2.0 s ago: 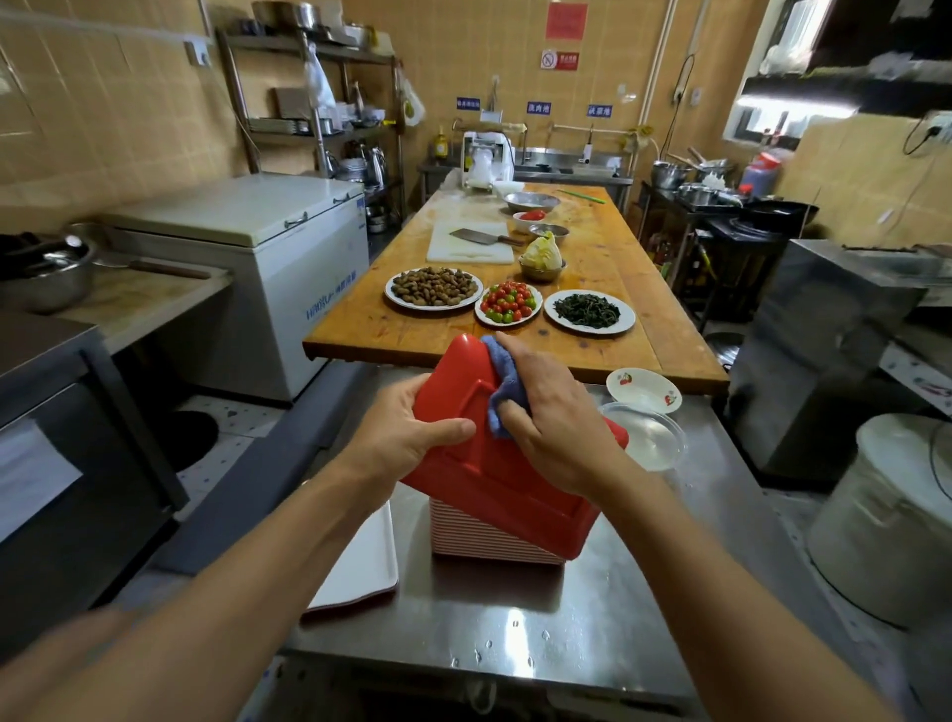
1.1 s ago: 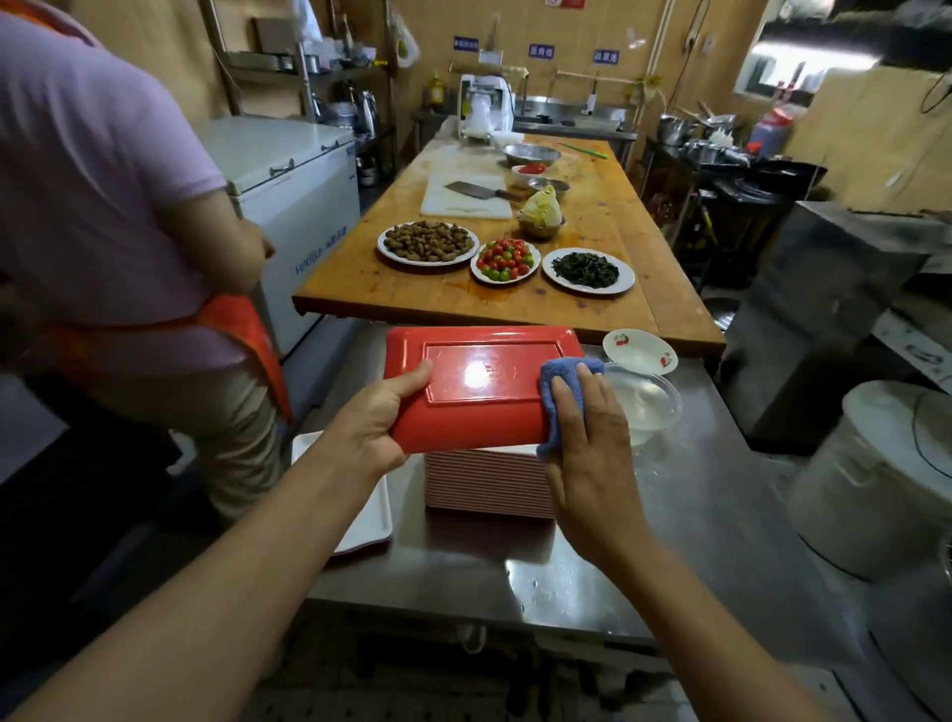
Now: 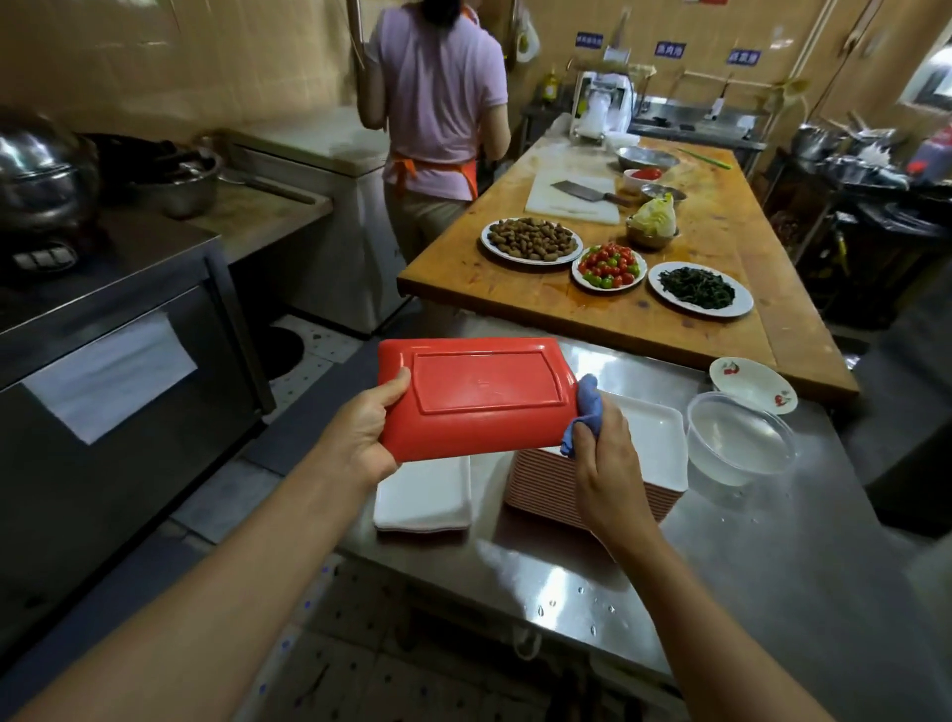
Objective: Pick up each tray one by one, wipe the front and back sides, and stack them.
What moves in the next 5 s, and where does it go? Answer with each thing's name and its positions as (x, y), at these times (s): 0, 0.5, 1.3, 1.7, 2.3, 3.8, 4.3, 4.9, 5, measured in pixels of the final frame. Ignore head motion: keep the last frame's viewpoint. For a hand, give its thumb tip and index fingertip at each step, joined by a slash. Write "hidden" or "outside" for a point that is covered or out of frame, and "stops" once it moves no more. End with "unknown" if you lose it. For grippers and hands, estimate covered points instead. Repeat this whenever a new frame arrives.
blue cloth: (585, 411) (527, 409) (548, 436) (557, 442) (544, 432) (542, 431) (597, 451) (692, 469) (696, 470)
red and white rectangular tray: (479, 395) (414, 403) (423, 468) stops
left hand: (417, 368)/(428, 375) (403, 411)/(403, 399) (423, 532)/(427, 503) (440, 533)/(427, 507) (523, 436)/(530, 399) (518, 427)/(528, 399) (526, 432)/(529, 399) (580, 440)/(580, 404) (601, 471)/(604, 423)
right hand: (578, 420)/(568, 396) (528, 416)/(516, 402) (546, 435)/(540, 415) (556, 440)/(546, 424) (547, 438)/(541, 431) (538, 446)/(533, 426) (603, 461)/(596, 453) (708, 467)/(701, 477) (712, 472)/(702, 483)

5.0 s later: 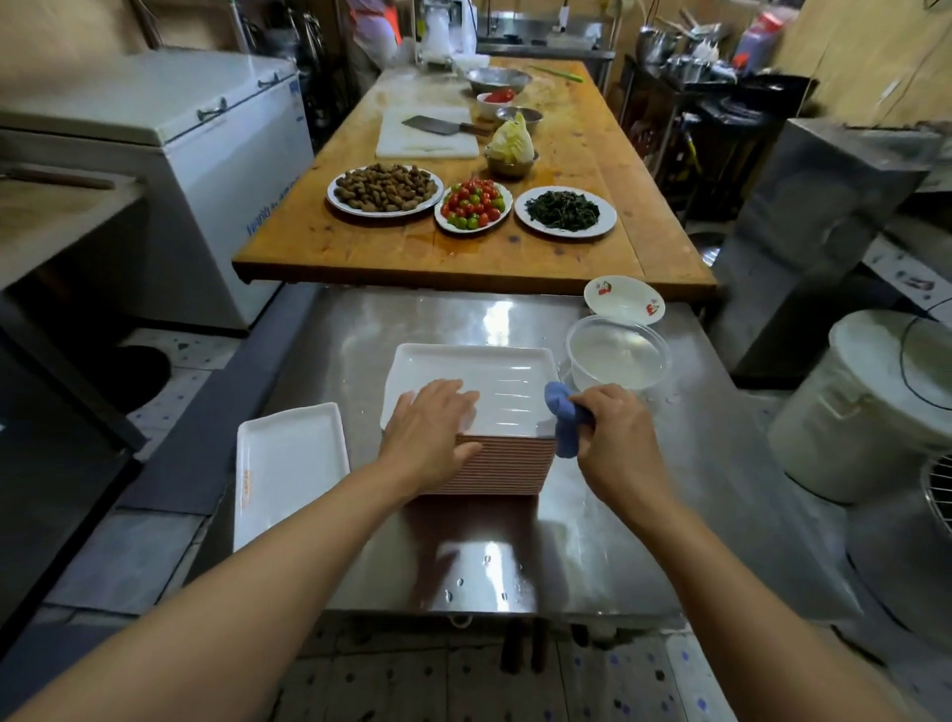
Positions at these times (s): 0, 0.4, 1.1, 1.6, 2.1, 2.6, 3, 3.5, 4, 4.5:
blue cloth: (564, 415) (588, 425) (513, 318) (366, 297) (467, 329) (503, 416) (548, 432) (418, 314) (522, 356) (395, 392)
red and white rectangular tray: (472, 390) (474, 399) (406, 387) (380, 429) (413, 404) (430, 374) (428, 426) (438, 411) (406, 374) (428, 367)
left hand: (477, 437)/(473, 384) (458, 429)/(469, 426) (380, 372)/(382, 353) (345, 400)/(352, 377) (361, 386)/(365, 371) (384, 387)/(367, 359) (398, 385)/(407, 307) (395, 376)/(389, 309) (329, 352)/(328, 332) (332, 351)/(347, 354)
right hand: (579, 413)/(571, 427) (608, 433)/(588, 437) (518, 322)/(521, 302) (355, 299)/(364, 271) (444, 333)/(479, 299) (467, 414)/(526, 369) (508, 449)/(536, 376) (395, 317)/(420, 266) (504, 384)/(511, 329) (389, 462)/(387, 393)

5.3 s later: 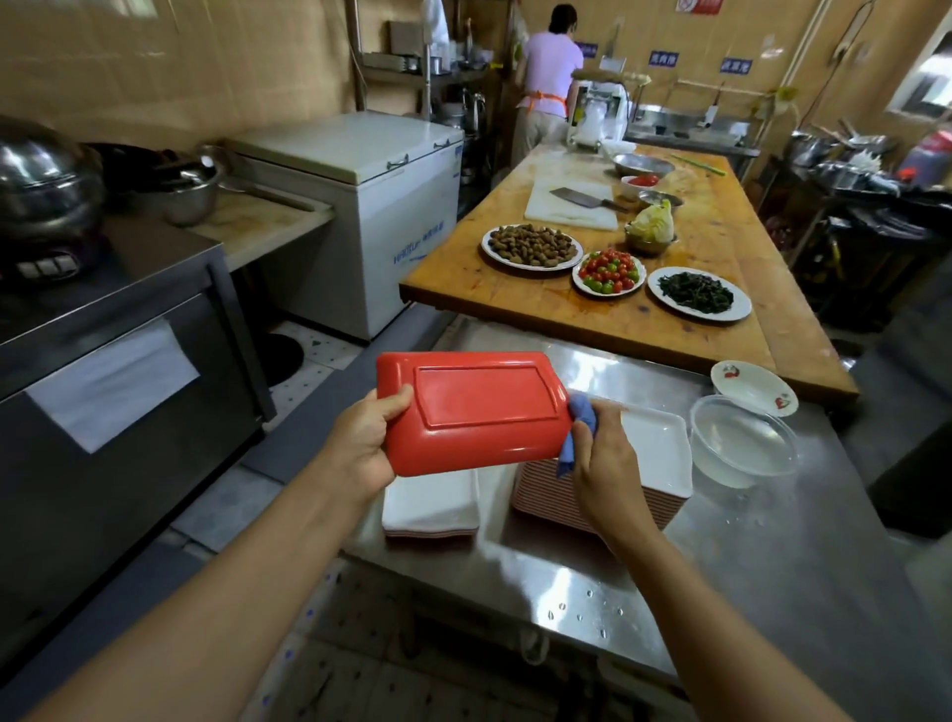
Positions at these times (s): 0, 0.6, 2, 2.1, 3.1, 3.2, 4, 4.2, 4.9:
blue cloth: (577, 424) (540, 420) (602, 436) (596, 419) (650, 420) (660, 428) (543, 442) (546, 430) (599, 443)
red and white rectangular tray: (474, 409) (428, 414) (422, 465) stops
left hand: (416, 389)/(423, 376) (419, 421)/(415, 415) (510, 453)/(498, 434) (526, 434)/(514, 413) (528, 441)/(536, 414) (527, 440)/(535, 414) (521, 430)/(539, 408) (536, 432)/(541, 412) (529, 438)/(533, 416)
right hand: (576, 419)/(566, 412) (543, 429)/(536, 401) (603, 439)/(606, 425) (595, 425)/(598, 411) (657, 427)/(654, 414) (662, 433)/(659, 425) (543, 453)/(537, 442) (547, 441)/(549, 411) (596, 460)/(590, 442)

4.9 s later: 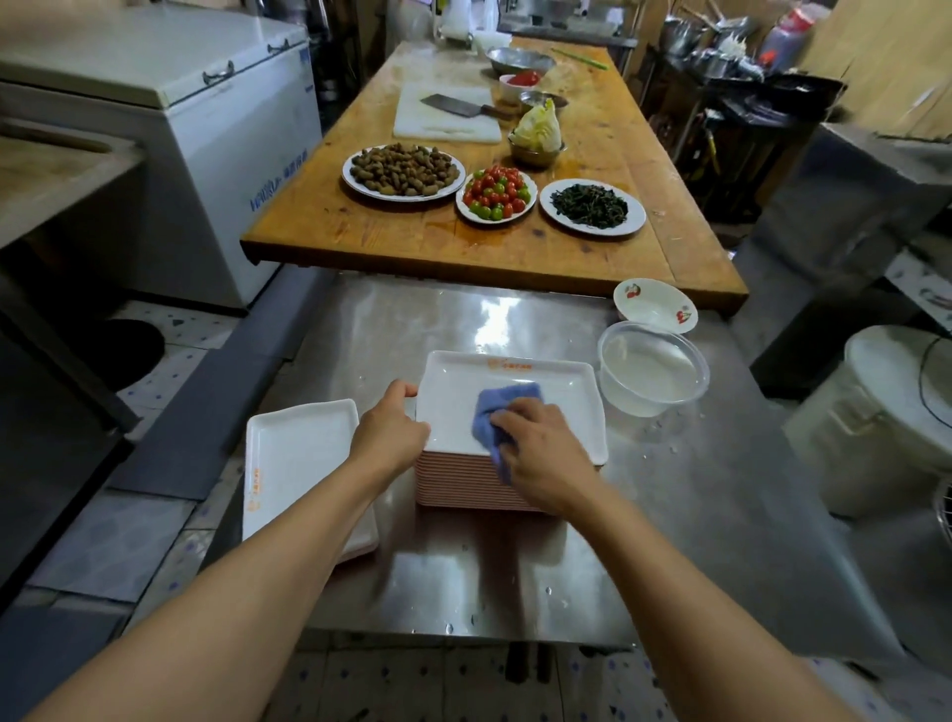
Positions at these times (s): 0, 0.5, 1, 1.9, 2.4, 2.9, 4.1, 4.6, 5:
blue cloth: (501, 417) (583, 442) (639, 449) (621, 318) (410, 309) (544, 303) (598, 375) (558, 332) (600, 361)
red and white rectangular tray: (512, 406) (512, 406) (512, 406) (459, 425) (415, 473) (461, 433) (483, 408) (445, 394) (454, 368)
left hand: (419, 426)/(421, 396) (414, 421)/(413, 395) (515, 458)/(524, 410) (432, 386)/(435, 367) (384, 424)/(396, 392) (415, 398)/(426, 374) (459, 373)/(458, 297) (399, 367)/(396, 303) (387, 338)/(375, 327)
right hand: (499, 440)/(491, 417) (595, 446)/(588, 458) (650, 461)/(646, 471) (599, 321)/(617, 317) (406, 346)/(406, 244) (525, 328)/(570, 244) (564, 415)/(556, 299) (548, 355)/(552, 270) (580, 400)/(605, 308)

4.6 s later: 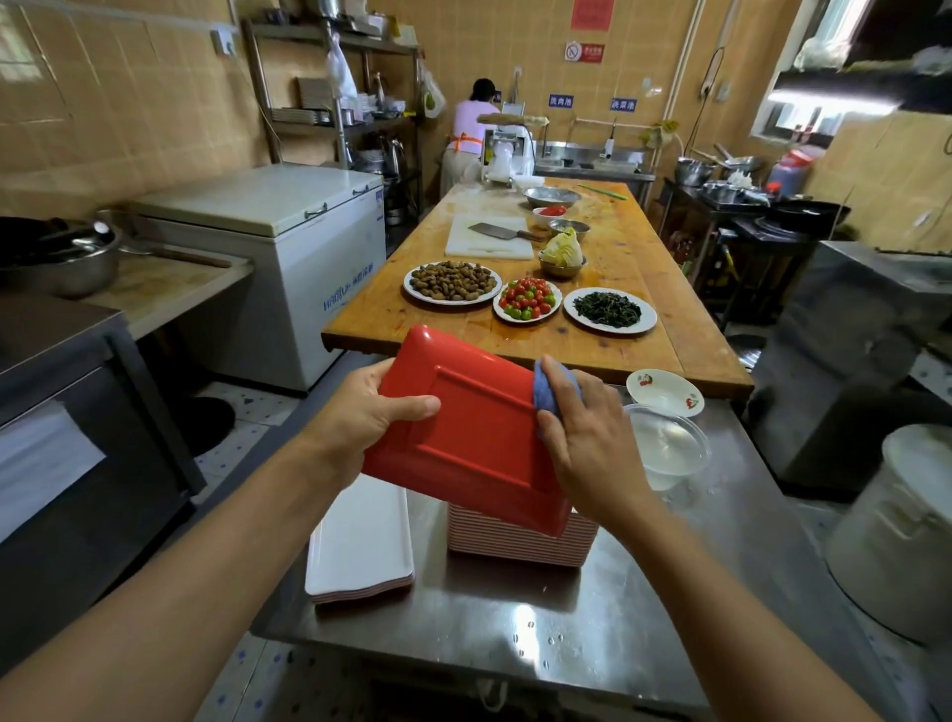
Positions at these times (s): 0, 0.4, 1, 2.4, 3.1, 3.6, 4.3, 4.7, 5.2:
blue cloth: (549, 390) (575, 408) (455, 443) (456, 464) (472, 487) (495, 476) (487, 443) (527, 441) (580, 481)
red and white rectangular tray: (473, 427) (481, 416) (496, 425) (356, 497) (361, 524) (354, 515) stops
left hand: (446, 401)/(446, 367) (438, 390)/(431, 384) (430, 408)/(461, 423) (352, 501)/(352, 503) (363, 590)/(361, 565) (407, 524)/(392, 514) (458, 487)/(461, 448) (450, 491)/(460, 454) (450, 488)/(459, 452)
right hand: (541, 404)/(545, 351) (564, 436)/(575, 374) (436, 482)/(438, 423) (458, 458)/(448, 442) (473, 482)/(467, 462) (497, 471)/(503, 467) (473, 462)/(468, 447) (526, 455)/(524, 430) (585, 496)/(574, 488)

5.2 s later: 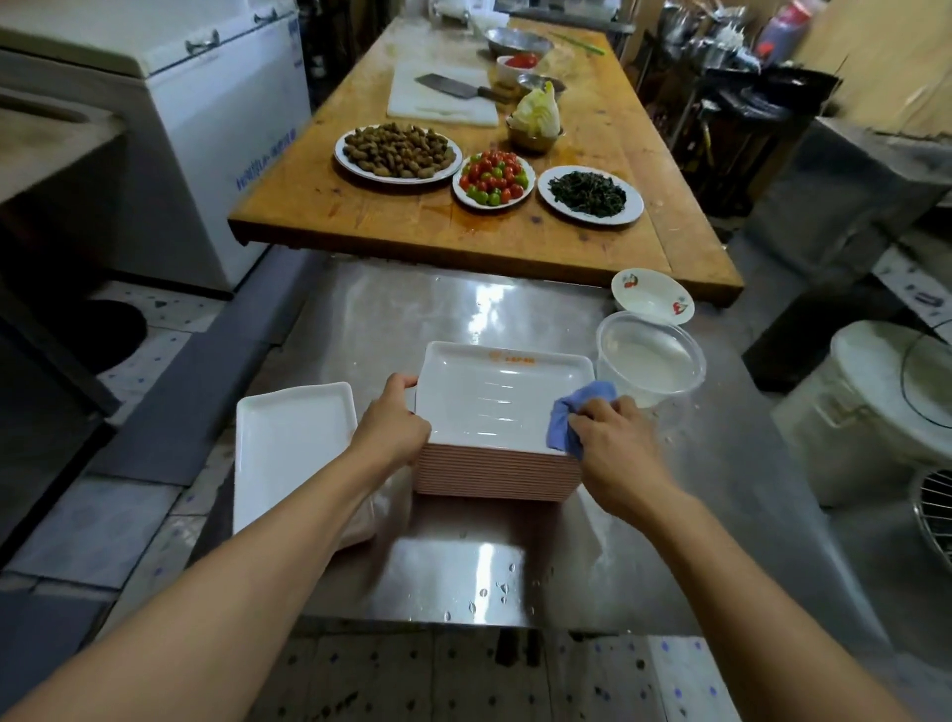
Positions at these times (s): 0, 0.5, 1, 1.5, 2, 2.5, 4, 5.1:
blue cloth: (576, 415) (452, 421) (524, 376) (576, 431) (646, 464) (667, 473) (518, 342) (621, 413)
red and white rectangular tray: (504, 399) (504, 399) (504, 399) (504, 399) (504, 399) (522, 397) (456, 400) (508, 459)
left hand: (416, 431)/(424, 383) (420, 412)/(426, 377) (418, 424)/(422, 389) (413, 426)/(418, 391) (522, 450)/(516, 383) (524, 428)/(540, 418) (386, 354)/(398, 345) (497, 418)/(481, 310)
right hand: (582, 434)/(566, 423) (438, 440)/(428, 409) (512, 410)/(515, 367) (595, 462)/(571, 439) (654, 460)/(631, 451) (665, 469)/(655, 473) (514, 370)/(538, 274) (598, 456)/(587, 369)

